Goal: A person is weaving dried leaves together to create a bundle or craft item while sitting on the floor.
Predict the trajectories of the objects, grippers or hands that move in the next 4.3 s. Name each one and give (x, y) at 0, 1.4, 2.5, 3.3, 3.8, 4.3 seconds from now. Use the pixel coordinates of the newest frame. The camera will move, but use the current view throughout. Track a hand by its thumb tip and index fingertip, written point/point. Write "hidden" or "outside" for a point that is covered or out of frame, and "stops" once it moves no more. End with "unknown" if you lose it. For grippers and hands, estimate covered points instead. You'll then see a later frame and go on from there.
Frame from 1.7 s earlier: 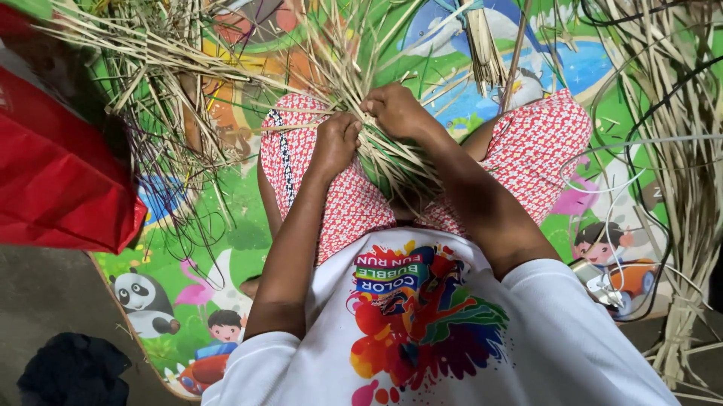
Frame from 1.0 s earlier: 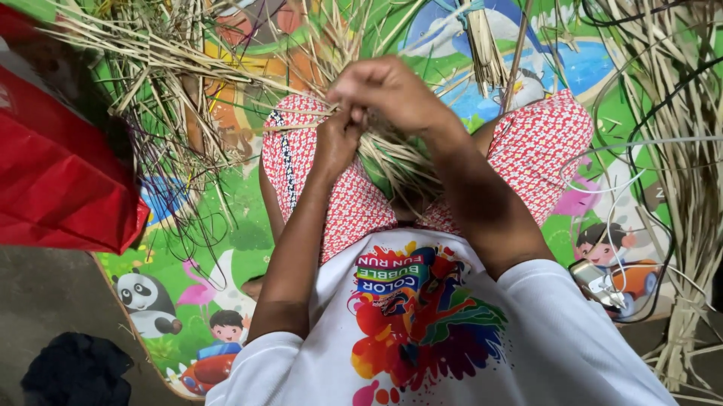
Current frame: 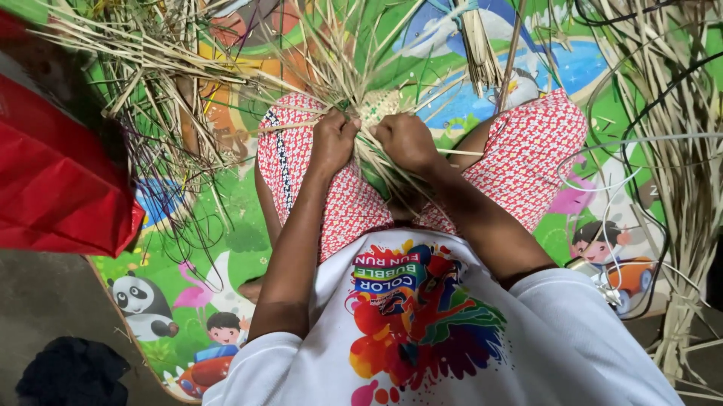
right hand: (378, 128)/(380, 134) (366, 127)/(363, 123) (363, 137)/(371, 147) (364, 131)/(378, 140) (362, 120)/(368, 129) (360, 120)/(368, 119)

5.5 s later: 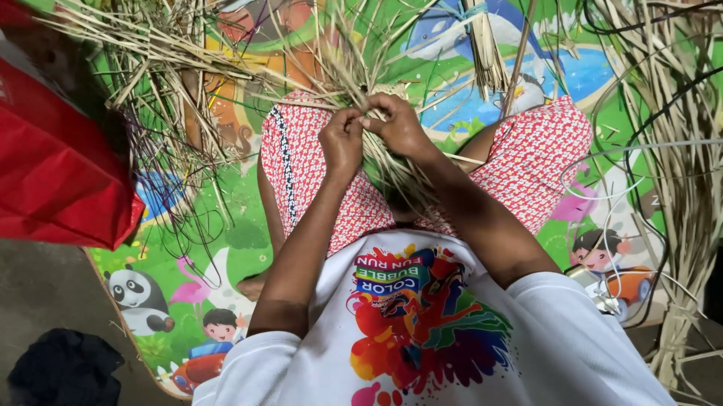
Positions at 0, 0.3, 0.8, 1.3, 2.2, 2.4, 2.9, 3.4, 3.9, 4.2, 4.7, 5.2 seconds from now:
left hand: (357, 120)/(361, 114) (357, 115)/(358, 112) (366, 111)/(361, 114) (365, 107)/(356, 109) (367, 106)/(362, 97) (369, 108)/(364, 99) (372, 110)/(367, 102) (366, 99)/(370, 98) (356, 118)/(347, 120) (347, 118)/(349, 122) (349, 121)/(350, 118) (340, 122)/(347, 125)
right hand: (360, 126)/(361, 110) (363, 129)/(367, 120) (375, 132)/(369, 127) (395, 174)/(382, 168) (380, 111)/(364, 104) (379, 111)/(364, 94) (367, 113)/(364, 95) (370, 107)/(375, 104) (328, 166)/(355, 113) (349, 155)/(383, 85) (351, 149)/(385, 86) (360, 148)/(380, 87)

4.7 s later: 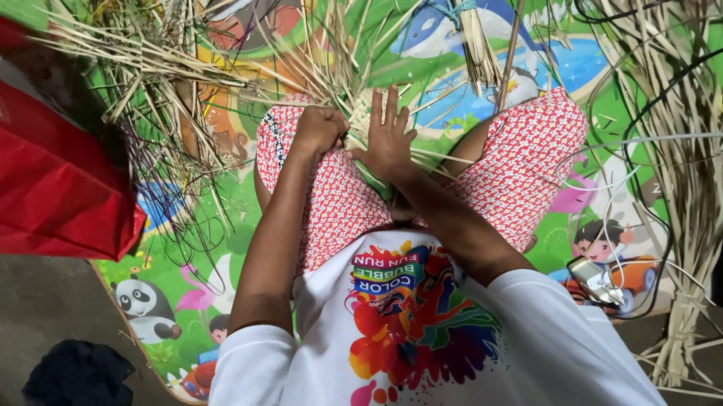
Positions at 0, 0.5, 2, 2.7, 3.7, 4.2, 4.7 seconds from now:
right hand: (349, 153)/(379, 90) (357, 152)/(374, 91) (357, 135)/(359, 137) (373, 127)/(382, 135) (336, 85)/(329, 97) (352, 102)/(353, 108) (352, 114)/(347, 112)

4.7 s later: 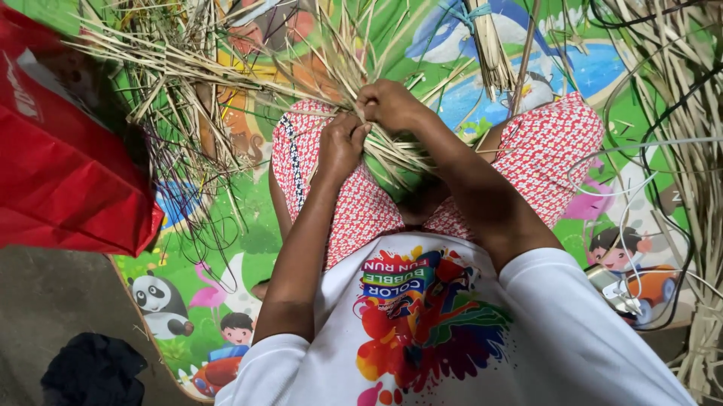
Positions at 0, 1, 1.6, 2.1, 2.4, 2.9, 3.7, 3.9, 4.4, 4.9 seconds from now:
left hand: (366, 128)/(363, 134) (360, 119)/(358, 127) (369, 119)/(364, 121) (365, 120)/(366, 126) (369, 124)/(365, 129) (374, 116)/(367, 119) (360, 104)/(357, 112) (363, 114)/(368, 119) (364, 118)/(364, 110) (363, 120)/(371, 116)
right hand: (363, 114)/(359, 112) (376, 131)/(375, 133) (357, 82)/(354, 91) (369, 112)/(369, 110) (380, 136)/(381, 137) (370, 133)/(383, 131) (376, 126)/(383, 129) (377, 125)/(384, 127) stops

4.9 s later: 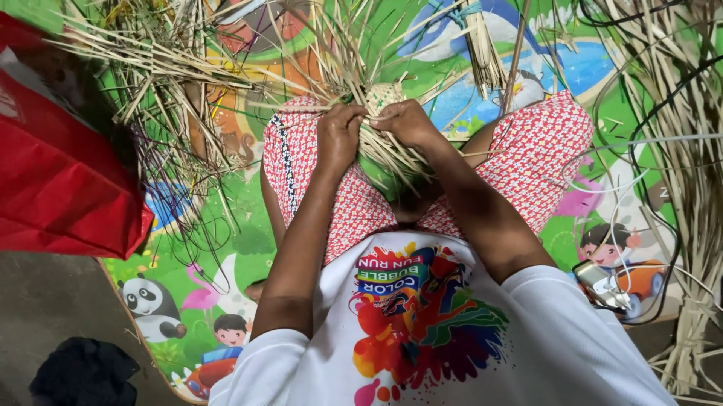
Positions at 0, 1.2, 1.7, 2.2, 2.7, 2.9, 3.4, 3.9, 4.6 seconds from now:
left hand: (358, 119)/(366, 115) (369, 107)/(363, 113) (371, 114)/(365, 124) (373, 112)/(367, 122) (371, 112)/(365, 117) (375, 157)/(369, 158) (359, 115)/(360, 114) (355, 126)/(355, 127) (357, 124)/(360, 123)
right hand: (376, 123)/(378, 125) (373, 138)/(376, 133) (378, 77)/(382, 100) (327, 177)/(323, 175) (367, 154)/(385, 78) (371, 146)/(385, 80) (366, 147)/(389, 82) (363, 147)/(388, 85) (357, 117)/(357, 118)

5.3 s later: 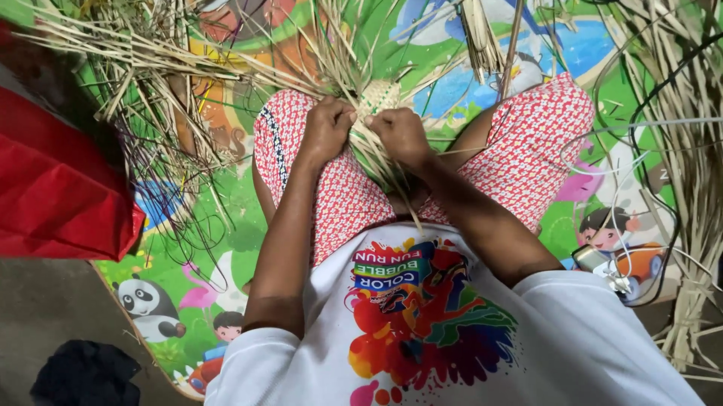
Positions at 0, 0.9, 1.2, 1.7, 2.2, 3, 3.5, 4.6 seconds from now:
left hand: (351, 117)/(354, 116) (366, 118)/(365, 121) (362, 120)/(359, 126) (358, 120)/(358, 126) (357, 119)/(353, 129) (364, 117)/(363, 119) (367, 118)/(364, 122) (359, 112)/(352, 122)
right hand: (368, 119)/(373, 129) (354, 104)/(360, 117) (362, 95)/(359, 107) (370, 126)/(369, 123) (376, 129)/(377, 130) (353, 95)/(349, 105) (368, 110)/(364, 92) (387, 110)/(386, 105)

